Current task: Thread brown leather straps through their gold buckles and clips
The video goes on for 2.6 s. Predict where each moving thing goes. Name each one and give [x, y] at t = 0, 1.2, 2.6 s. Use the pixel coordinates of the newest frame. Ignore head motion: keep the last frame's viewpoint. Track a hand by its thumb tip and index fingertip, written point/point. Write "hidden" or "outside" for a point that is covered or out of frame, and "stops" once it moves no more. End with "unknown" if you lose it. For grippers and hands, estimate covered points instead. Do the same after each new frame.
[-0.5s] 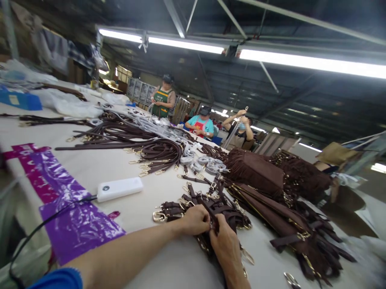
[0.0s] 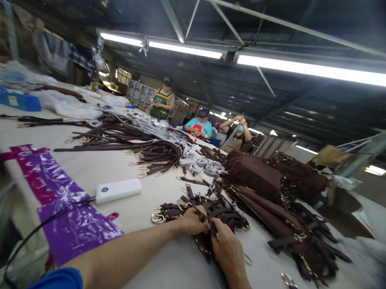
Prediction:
long brown leather strap: [211, 227] outside outside
left hand: [205, 224]/[207, 224] [209, 228]/[205, 231] [217, 220]/[212, 222]

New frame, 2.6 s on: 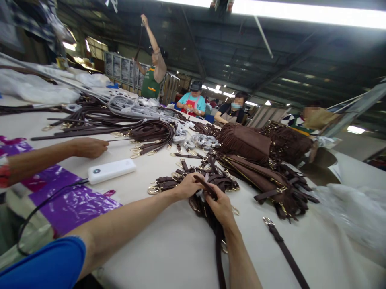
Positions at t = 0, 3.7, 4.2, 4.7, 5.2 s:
long brown leather strap: [219, 249] [222, 260] [211, 236] [216, 240] [210, 251]
short brown strap with gold buckle: [202, 191] [200, 207] [198, 203] [181, 183] [187, 201]
left hand: [208, 186]/[204, 188] [198, 202]/[198, 202] [196, 203]/[203, 197] [190, 178]/[185, 187] [197, 195]/[188, 203]
right hand: [206, 194]/[203, 186] [200, 204]/[199, 202] [202, 195]/[203, 196] [211, 199]/[204, 199] [201, 203]/[198, 195]

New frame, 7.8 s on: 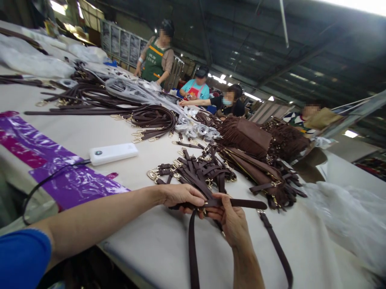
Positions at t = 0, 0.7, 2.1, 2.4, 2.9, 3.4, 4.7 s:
long brown leather strap: [192, 250] [192, 251] [193, 260] [191, 261] [184, 261] [181, 263] [187, 263]
short brown strap with gold buckle: [188, 206] [189, 208] [200, 211] [203, 211] [200, 212] [200, 213] [203, 204]
left hand: [208, 205]/[207, 211] [205, 210]/[202, 212] [193, 216]/[199, 209] [197, 216]/[201, 208] [198, 221]/[202, 211] [195, 217]/[203, 212] [198, 212]/[201, 202]
right hand: [223, 195]/[213, 196] [221, 199]/[213, 198] [215, 202]/[211, 213] [210, 214]/[210, 231] [203, 214]/[204, 232] [205, 216]/[204, 229] [215, 202]/[209, 202]

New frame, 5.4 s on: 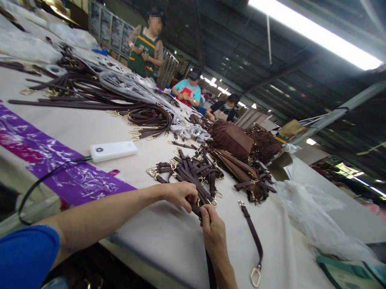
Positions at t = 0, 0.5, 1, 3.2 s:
long brown leather strap: [209, 263] [210, 272] outside hidden
short brown strap with gold buckle: [196, 208] [198, 218] [203, 232] hidden
left hand: [189, 214]/[193, 206] [192, 218]/[189, 212] [197, 234]/[191, 225] [176, 192]/[178, 193]

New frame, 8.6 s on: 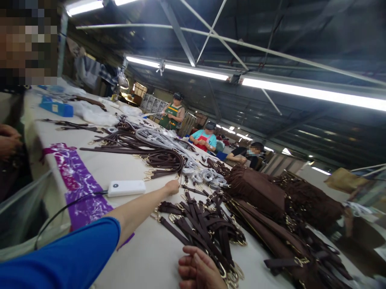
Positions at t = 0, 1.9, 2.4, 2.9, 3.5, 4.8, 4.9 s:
long brown leather strap: hidden [186, 216] [219, 231] [192, 247] outside outside outside

